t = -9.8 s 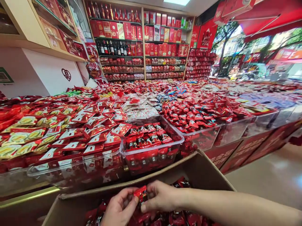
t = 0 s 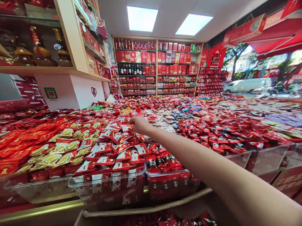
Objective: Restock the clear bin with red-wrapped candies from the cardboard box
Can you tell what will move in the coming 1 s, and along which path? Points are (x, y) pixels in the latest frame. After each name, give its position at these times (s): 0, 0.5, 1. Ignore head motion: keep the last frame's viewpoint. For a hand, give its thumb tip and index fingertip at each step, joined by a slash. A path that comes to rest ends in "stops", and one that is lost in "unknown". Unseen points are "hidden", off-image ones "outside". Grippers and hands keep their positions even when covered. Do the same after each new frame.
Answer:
right hand: (135, 126)/(130, 126) (154, 206)/(148, 210) outside

